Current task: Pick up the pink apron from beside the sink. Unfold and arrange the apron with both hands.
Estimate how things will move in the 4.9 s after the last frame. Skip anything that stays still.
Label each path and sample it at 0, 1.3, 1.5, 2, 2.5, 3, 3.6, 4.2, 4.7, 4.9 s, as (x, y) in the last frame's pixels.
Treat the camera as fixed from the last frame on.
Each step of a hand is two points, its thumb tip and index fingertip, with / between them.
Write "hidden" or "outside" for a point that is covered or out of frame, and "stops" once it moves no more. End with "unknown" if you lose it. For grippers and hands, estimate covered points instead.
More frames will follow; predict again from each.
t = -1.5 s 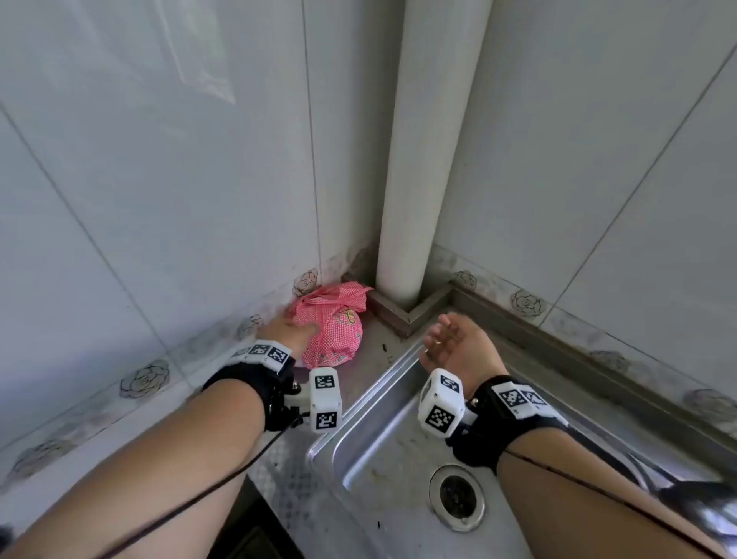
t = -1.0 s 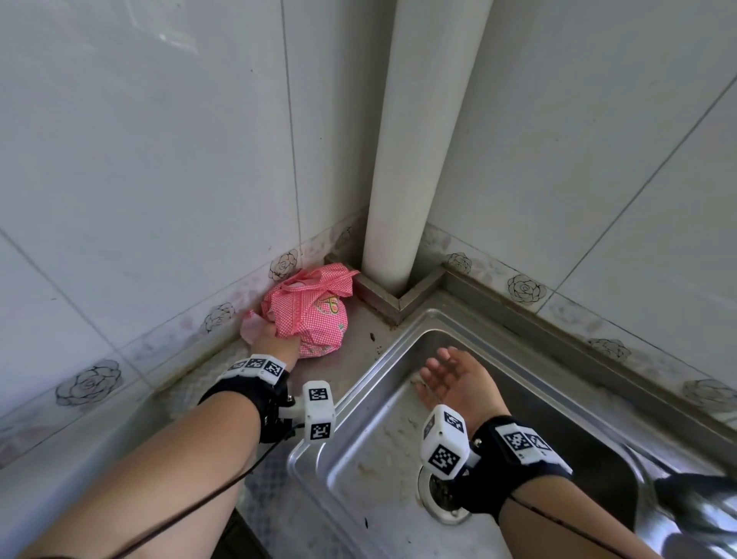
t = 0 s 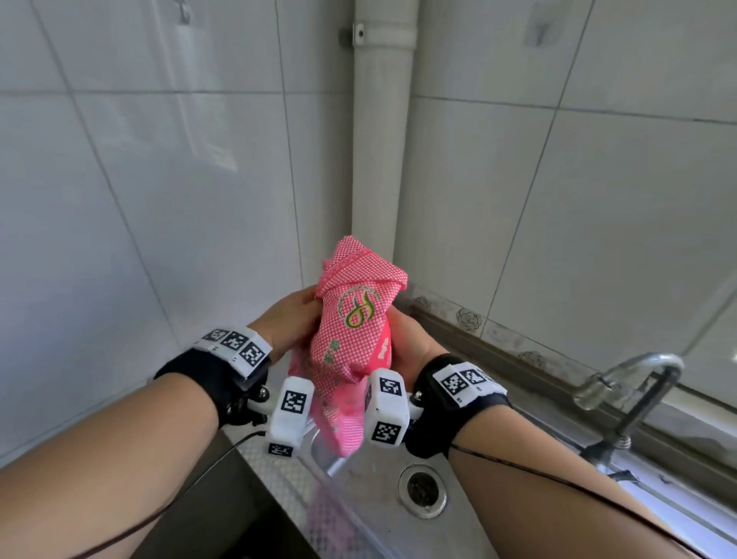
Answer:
pink checkered apron: (351, 334) (368, 360) (394, 386) (362, 370) (332, 356) (252, 374) (248, 428) (314, 486) (308, 498) (291, 468)
left hand: (334, 298)/(351, 295) (306, 291)/(286, 269) (419, 315)/(386, 271) (314, 248)/(316, 252) (254, 219)/(285, 259) (138, 167)/(190, 200) (114, 266)/(107, 272) (319, 380)/(327, 345) (223, 382)/(206, 367) (177, 345)/(178, 338)
right hand: (358, 297)/(335, 316) (450, 278)/(446, 287) (437, 273)/(424, 279) (419, 275)/(423, 284) (358, 310)/(364, 309) (327, 358)/(327, 369) (349, 301)/(348, 299) (318, 294)/(287, 283) (425, 260)/(395, 247) (420, 275)/(392, 263)

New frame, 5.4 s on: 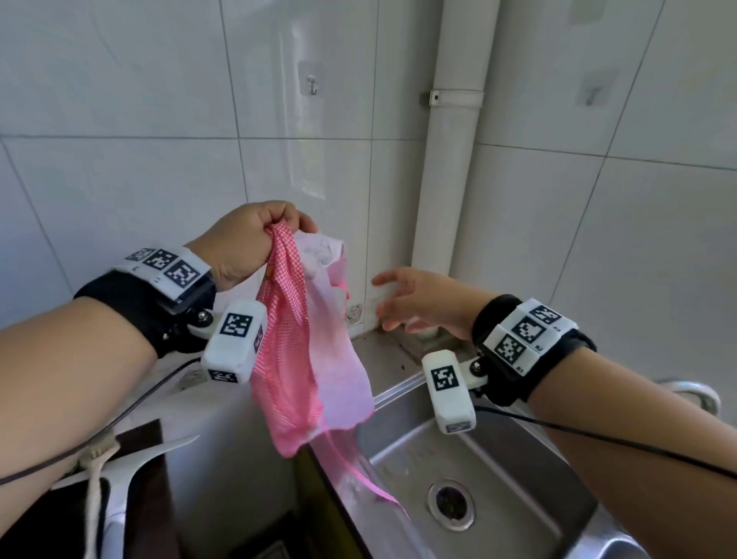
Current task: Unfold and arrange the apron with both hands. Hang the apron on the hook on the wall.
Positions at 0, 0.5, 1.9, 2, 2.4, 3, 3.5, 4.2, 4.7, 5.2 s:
pink checkered apron: (309, 346) (314, 380) (423, 409) (419, 412) (308, 398) (224, 521) (269, 503) (254, 310) (270, 235) (288, 230)
left hand: (284, 253)/(292, 243) (307, 229)/(326, 227) (235, 258)/(229, 262) (216, 245)/(214, 249) (182, 107)/(185, 114) (228, 108)/(217, 96) (225, 201)/(242, 176) (253, 103)/(238, 97) (273, 72)/(289, 73) (287, 99)/(306, 92)
right hand: (375, 311)/(370, 286) (312, 296)/(319, 291) (449, 251)/(447, 261) (432, 258)/(430, 264) (288, 175)/(298, 186) (269, 226)/(291, 207) (247, 210)/(242, 211) (283, 122)/(294, 122) (311, 75)/(319, 81) (325, 94)/(327, 96)

